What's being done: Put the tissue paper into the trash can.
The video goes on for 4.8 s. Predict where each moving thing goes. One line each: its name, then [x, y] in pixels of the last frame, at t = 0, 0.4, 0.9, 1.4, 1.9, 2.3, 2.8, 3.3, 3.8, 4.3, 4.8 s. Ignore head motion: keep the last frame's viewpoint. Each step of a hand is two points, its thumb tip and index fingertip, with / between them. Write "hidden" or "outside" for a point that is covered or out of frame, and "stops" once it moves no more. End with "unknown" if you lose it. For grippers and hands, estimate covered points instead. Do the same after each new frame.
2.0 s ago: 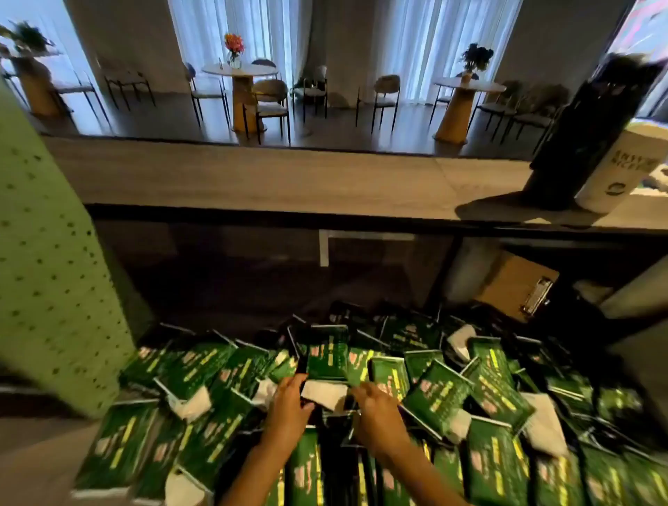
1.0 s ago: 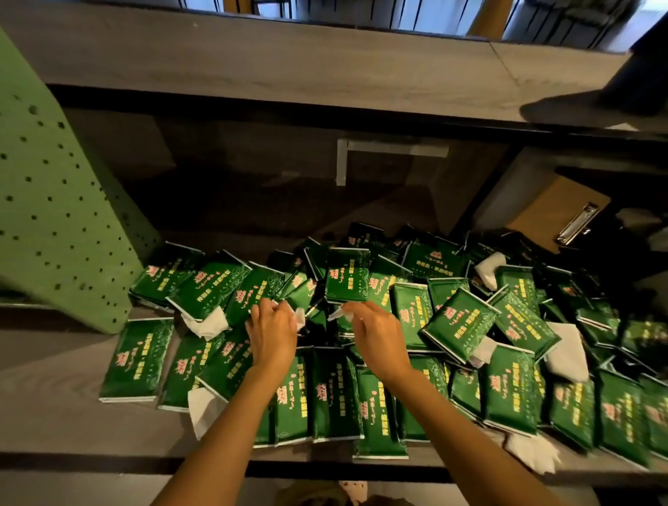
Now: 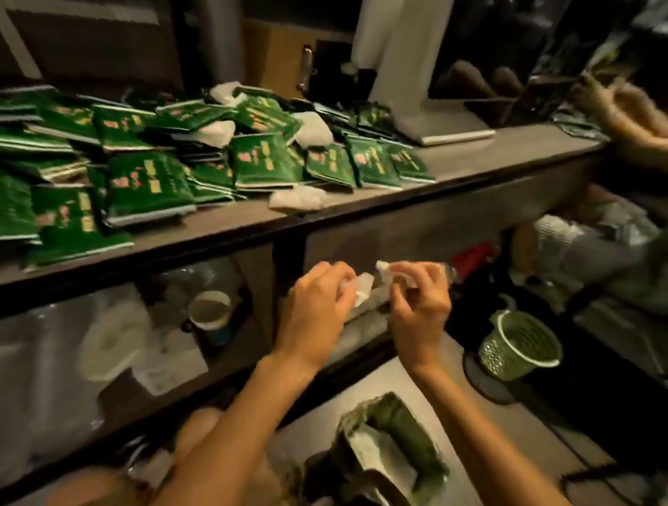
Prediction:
white tissue: [361, 288] [397, 405] [387, 439] hidden hidden hidden hidden hidden hidden hidden hidden
white tissue: [387, 272] [430, 422] [409, 447] hidden hidden hidden hidden hidden hidden hidden hidden
white tissue: [214, 134] [214, 134] [214, 134] [214, 134] [214, 134] [214, 134] [229, 133] [248, 132] [405, 338] [398, 422] [388, 435]
white tissue: [297, 198] [297, 198] [297, 198] [297, 198] [297, 198] [293, 184] [304, 189] [312, 171] [435, 332] [416, 452] [410, 463]
left hand: [354, 280]/[355, 280] [391, 387]/[393, 391] [376, 436]/[386, 424] [367, 316]/[364, 312] [203, 170]/[205, 153] [200, 142]/[214, 138] [210, 137]/[216, 134] [233, 85]/[231, 87] [403, 317]/[407, 311] [398, 404]/[400, 406] [373, 429]/[377, 422]
right hand: [396, 276]/[388, 265] [435, 424]/[430, 421] [417, 447]/[417, 441] [412, 328]/[410, 320] [284, 178]/[293, 162] [298, 173]/[306, 178] [303, 162]/[308, 171] [313, 146]/[320, 140] [435, 334]/[433, 325] [427, 450]/[421, 444] [425, 461]/[423, 451]

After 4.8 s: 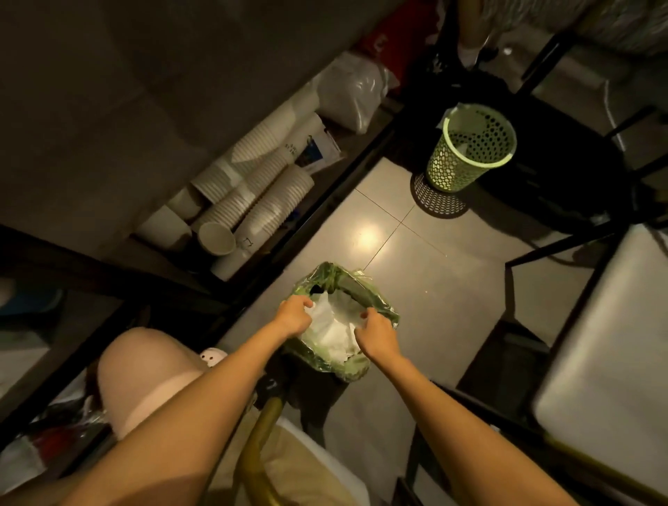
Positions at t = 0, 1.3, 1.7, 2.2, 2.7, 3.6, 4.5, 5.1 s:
white tissue: hidden outside hidden outside outside [330, 234] [355, 327] hidden
white tissue: outside outside outside outside hidden [287, 228] [328, 321] hidden
right hand: [365, 328]/[364, 315] outside unknown

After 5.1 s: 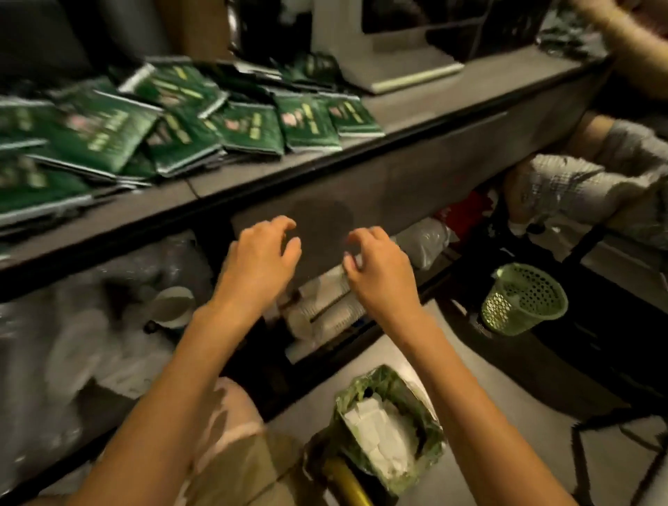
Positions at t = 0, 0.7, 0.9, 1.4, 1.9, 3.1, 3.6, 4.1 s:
white tissue: hidden outside outside outside outside [284, 226] [393, 370] [384, 408]
white tissue: hidden outside outside outside outside [329, 235] [417, 383] [406, 424]
left hand: [297, 232]/[295, 216] outside outside outside outside [274, 224]/[280, 221] [389, 357]/[390, 362] [370, 407]/[379, 405]
right hand: [346, 250]/[348, 240] outside outside outside outside [348, 241]/[337, 230] [429, 389]/[425, 378] [418, 433]/[413, 413]

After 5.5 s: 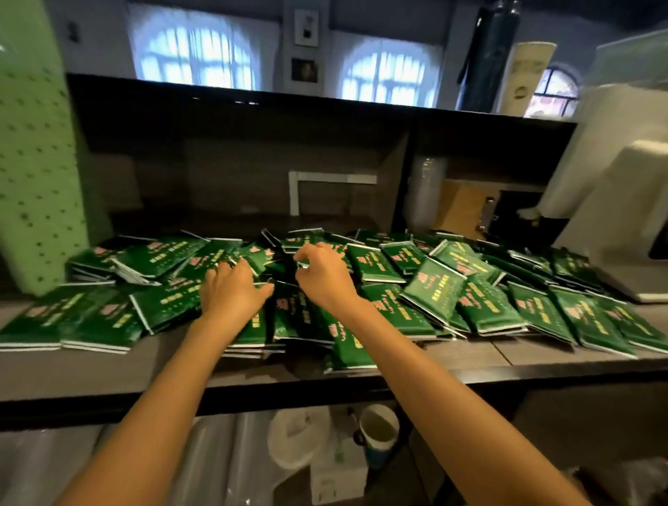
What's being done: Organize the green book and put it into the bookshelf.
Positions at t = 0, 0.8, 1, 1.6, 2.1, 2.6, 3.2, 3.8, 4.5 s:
green book: hidden [266, 241] [275, 234] [292, 239] [289, 239] [289, 239] [271, 222] hidden hidden
green book: [246, 326] [248, 252] [251, 243] [231, 304] [230, 289] [222, 240] [254, 247] [277, 238] [283, 229]
green book: [170, 303] [170, 303] [170, 303] [170, 303] [170, 303] [170, 303] [170, 303] [186, 294] [235, 233]
left hand: [270, 281]/[245, 273] [235, 207]/[237, 206] [239, 201]/[238, 190] [225, 249]/[199, 260] [214, 256]/[214, 257] [181, 202]/[180, 201] [216, 205]/[206, 200] [217, 268]/[191, 263] [228, 212]/[225, 205]
right hand: [303, 270]/[297, 254] [257, 236]/[265, 231] [257, 242]/[255, 243] [298, 232]/[301, 227] [293, 232]/[296, 230] [297, 234]/[311, 217] [254, 233]/[256, 227] [275, 229]/[293, 215] [281, 225]/[289, 204]

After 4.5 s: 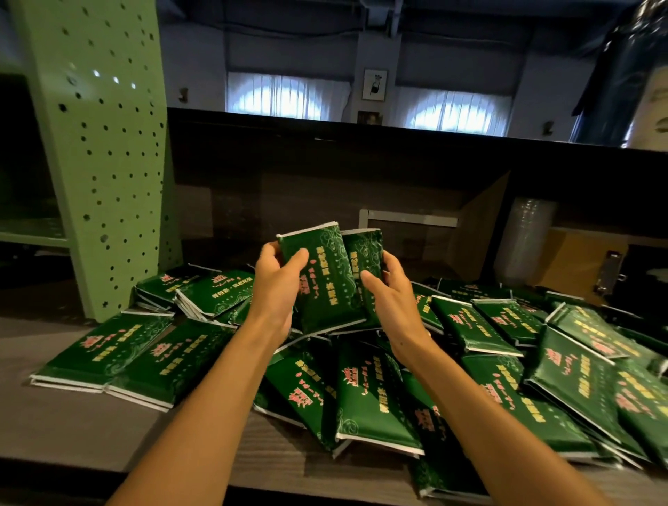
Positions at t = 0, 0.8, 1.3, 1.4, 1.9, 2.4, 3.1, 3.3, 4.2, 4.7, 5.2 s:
green book: [322, 278] [393, 273] [392, 267] [387, 270] [355, 281] hidden hidden hidden hidden hidden hidden
green book: [376, 396] [376, 396] [304, 327] [305, 309] [319, 292] [360, 272] [371, 268] [360, 271] hidden hidden hidden
green book: [305, 391] [305, 391] [305, 391] [305, 391] [305, 391] [305, 391] [310, 325] [322, 303] [361, 276] stops
green book: hidden [284, 403] [284, 403] [284, 403] [284, 403] [284, 403] [284, 403] [284, 403] [284, 403] [307, 387] [314, 288]
left hand: [302, 248]/[300, 240] [370, 332]/[347, 327] [297, 270]/[289, 260] [280, 258]/[272, 249] [285, 244]/[272, 237] [293, 276]/[290, 276] [305, 256]/[305, 262] [307, 236]/[307, 244] [281, 292]/[276, 295] [311, 347]/[295, 328] [283, 254]/[270, 228]
right hand: [361, 268]/[370, 243] [389, 267]/[403, 254] [386, 264]/[414, 246] [380, 266]/[411, 246] [348, 270]/[353, 251] [357, 274]/[396, 244] [365, 269]/[411, 238] [354, 277]/[393, 239] [359, 272]/[396, 243] stops

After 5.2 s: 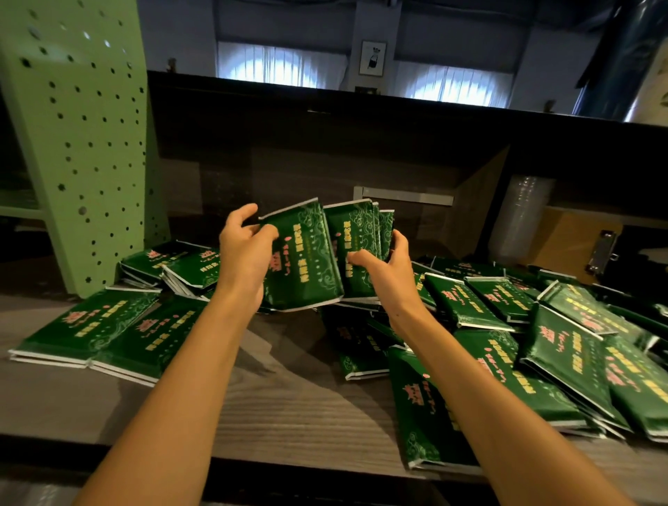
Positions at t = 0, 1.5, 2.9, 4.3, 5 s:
green book: [299, 257] [387, 237] [392, 237] hidden hidden
green book: [292, 313] [313, 274] [346, 232] [375, 242] [367, 230]
green book: [358, 346] [358, 346] [358, 346] [296, 285] [332, 258]
left hand: [272, 228]/[258, 202] [294, 280]/[295, 275] [336, 246]/[334, 232] [250, 240]/[256, 227] [316, 231]/[281, 199]
right hand: [347, 249]/[389, 221] [375, 241]/[397, 244] [369, 218]/[382, 233] [366, 241]/[394, 239] [342, 224]/[354, 238]

